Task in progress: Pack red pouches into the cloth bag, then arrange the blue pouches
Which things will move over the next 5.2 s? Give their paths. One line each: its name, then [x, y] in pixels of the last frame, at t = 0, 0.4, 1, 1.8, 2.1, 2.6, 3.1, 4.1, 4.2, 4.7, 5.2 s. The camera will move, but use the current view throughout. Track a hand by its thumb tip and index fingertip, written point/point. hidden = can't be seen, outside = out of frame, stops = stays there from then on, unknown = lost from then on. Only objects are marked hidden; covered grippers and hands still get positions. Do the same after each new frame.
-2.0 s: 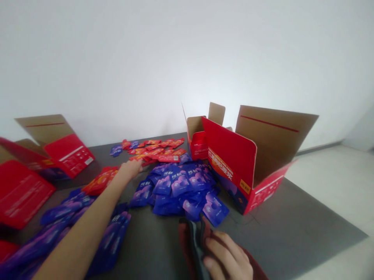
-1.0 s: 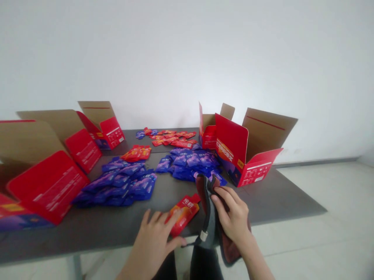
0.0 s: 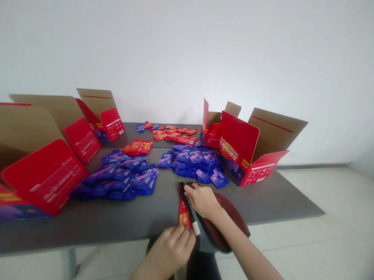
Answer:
maroon and gray cloth: [214, 219] [209, 222] [212, 217] [209, 223] [213, 224] [209, 226] [210, 216] [208, 221] [208, 223] [206, 214] [207, 217]
red pouch: [185, 215] [188, 211] [186, 214] [186, 215] [186, 216] [189, 210] [188, 210] [176, 209] [174, 210] [178, 206] [181, 212]
left hand: [186, 239]/[193, 235] [176, 239]/[186, 234] [184, 237]/[190, 236] [178, 232]/[185, 229] [178, 231]/[187, 224] [183, 234]/[189, 232] [183, 232]/[190, 230] [163, 219]/[161, 207] [163, 220]/[170, 210] [174, 228]/[183, 221] [178, 230]/[186, 231]
right hand: [188, 195]/[186, 195] [184, 224]/[181, 211] [190, 199]/[188, 200] [187, 210]/[184, 197] [185, 206]/[187, 206] [186, 213]/[187, 214] [188, 193]/[188, 193] [193, 192]/[190, 193] [185, 200]/[183, 200] [181, 189]/[180, 188] [179, 199]/[178, 199]

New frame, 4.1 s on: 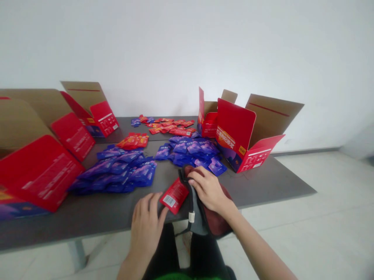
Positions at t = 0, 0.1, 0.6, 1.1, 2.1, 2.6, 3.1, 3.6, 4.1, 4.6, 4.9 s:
maroon and gray cloth: [207, 205] [206, 206] [204, 199] [206, 202] [204, 201] [206, 197] [210, 201] [207, 210] [206, 206] [205, 194] [208, 208]
red pouch: [175, 196] [174, 197] [177, 194] [180, 199] [181, 197] [183, 195] [183, 193] [184, 192] [182, 198] [184, 193] [184, 192]
left hand: [163, 206]/[161, 195] [163, 207]/[170, 198] [174, 213]/[183, 207] [178, 215]/[186, 216] [179, 214]/[185, 216] stops
right hand: [191, 179]/[188, 180] [184, 187]/[182, 188] [179, 177]/[179, 177] [177, 187]/[177, 187] [179, 181]/[179, 181] [181, 177]/[181, 177] [185, 182]/[183, 182] [182, 196]/[182, 196] [183, 190]/[183, 189] [181, 174]/[181, 174] [185, 194]/[183, 193]

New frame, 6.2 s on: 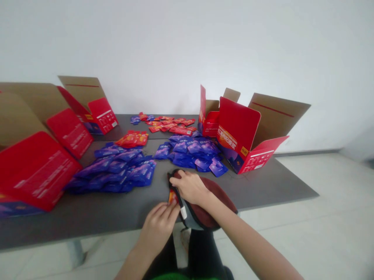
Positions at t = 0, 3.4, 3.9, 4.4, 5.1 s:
maroon and gray cloth: [203, 202] hidden hidden [219, 191] [225, 211]
red pouch: [181, 131] [191, 125] hidden hidden [187, 178]
left hand: [172, 212]/[180, 207] [176, 131]/[183, 125] unknown

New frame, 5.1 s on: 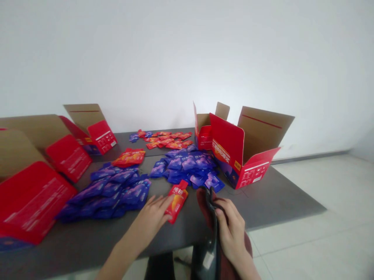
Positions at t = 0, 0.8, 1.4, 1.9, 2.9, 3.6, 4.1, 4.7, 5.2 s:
maroon and gray cloth: [217, 237] [202, 231] [203, 242] [200, 231] [203, 218] [205, 218] [206, 218] [203, 229] [199, 236]
red pouch: [176, 201] [177, 209] [179, 217] [176, 226] [178, 222] [178, 222] [175, 222] [170, 220] [172, 213]
left hand: [170, 210]/[177, 197] [169, 237]/[176, 234] [170, 250]/[180, 244] [171, 250]/[181, 246] [174, 247]/[184, 240] [179, 244]/[185, 244] [164, 239]/[158, 230] [165, 244]/[177, 233] [165, 246]/[176, 239]
right hand: [218, 208]/[211, 206] [169, 217]/[169, 216] [174, 224]/[175, 224] [176, 208]/[177, 208] [176, 201]/[173, 200] [178, 198]/[177, 196] [202, 184]/[197, 184] [173, 210]/[172, 208] [171, 224]/[169, 224]

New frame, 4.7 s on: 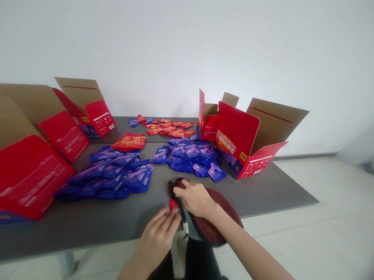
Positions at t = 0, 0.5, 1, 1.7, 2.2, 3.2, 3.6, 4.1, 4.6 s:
maroon and gray cloth: [206, 213] [204, 219] [200, 212] [199, 204] [203, 201] [220, 209] [214, 219] [203, 210] [204, 218]
red pouch: [175, 204] [177, 197] [173, 209] [175, 203] [178, 200] [172, 194] [178, 198] [173, 201] [176, 197]
left hand: [171, 225]/[181, 216] [170, 227]/[180, 221] [169, 224]/[179, 223] [172, 222]/[182, 220] [178, 218]/[185, 215] [167, 204]/[169, 199] [163, 211]/[168, 199] [170, 224]/[178, 217] [169, 224]/[178, 219]
right hand: [177, 194]/[176, 193] [176, 207]/[174, 207] [170, 191]/[168, 185] [173, 181]/[172, 180] [177, 181]/[174, 179] [221, 182]/[215, 181] [204, 186]/[199, 186] [177, 190]/[174, 189] [175, 202]/[172, 201]

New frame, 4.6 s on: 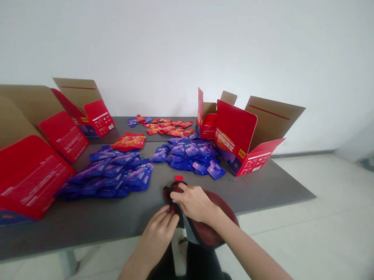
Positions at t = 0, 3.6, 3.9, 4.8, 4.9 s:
maroon and gray cloth: [205, 215] [216, 194] [228, 205] [214, 208] [216, 208]
red pouch: hidden [173, 122] [186, 174] [185, 200] [185, 202]
left hand: [170, 221]/[179, 217] [169, 128]/[165, 123] [177, 188]/[179, 182] [183, 220]/[190, 212] [182, 221]/[189, 216]
right hand: [176, 200]/[173, 199] [224, 196]/[218, 189] [238, 194]/[233, 189] [189, 184]/[187, 185] [190, 182]/[189, 182]

